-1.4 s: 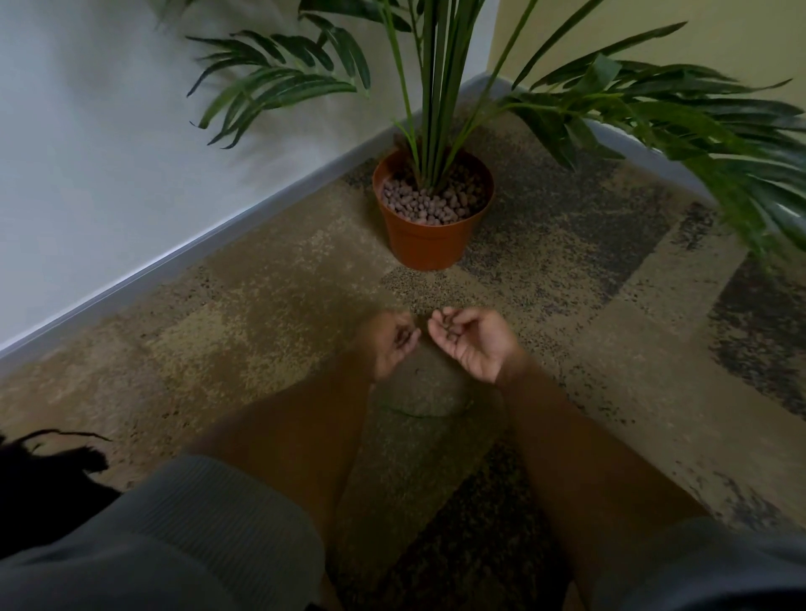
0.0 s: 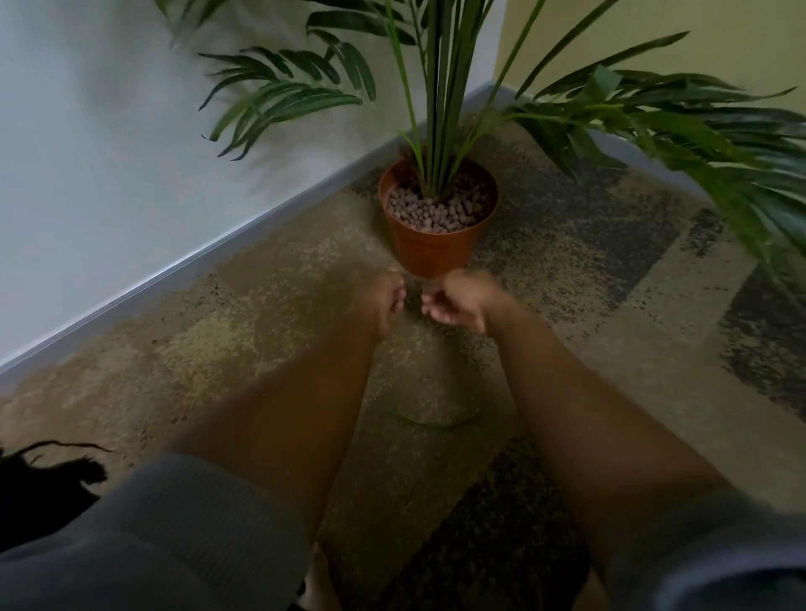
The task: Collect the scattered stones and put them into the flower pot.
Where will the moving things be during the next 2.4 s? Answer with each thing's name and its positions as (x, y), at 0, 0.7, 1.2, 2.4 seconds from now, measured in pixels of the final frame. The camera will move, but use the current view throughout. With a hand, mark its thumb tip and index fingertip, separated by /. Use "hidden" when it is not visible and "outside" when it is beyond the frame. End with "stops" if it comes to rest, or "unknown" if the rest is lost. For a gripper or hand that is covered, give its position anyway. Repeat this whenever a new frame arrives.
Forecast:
thin green leaf: (436, 425) (431, 424) (447, 388) (449, 194)
left hand: (394, 276)/(404, 273) (425, 373)/(432, 376) (419, 350)/(419, 359) (395, 188)/(400, 181)
right hand: (431, 293)/(424, 293) (435, 436)/(429, 421) (456, 396)/(445, 395) (471, 186)/(463, 182)

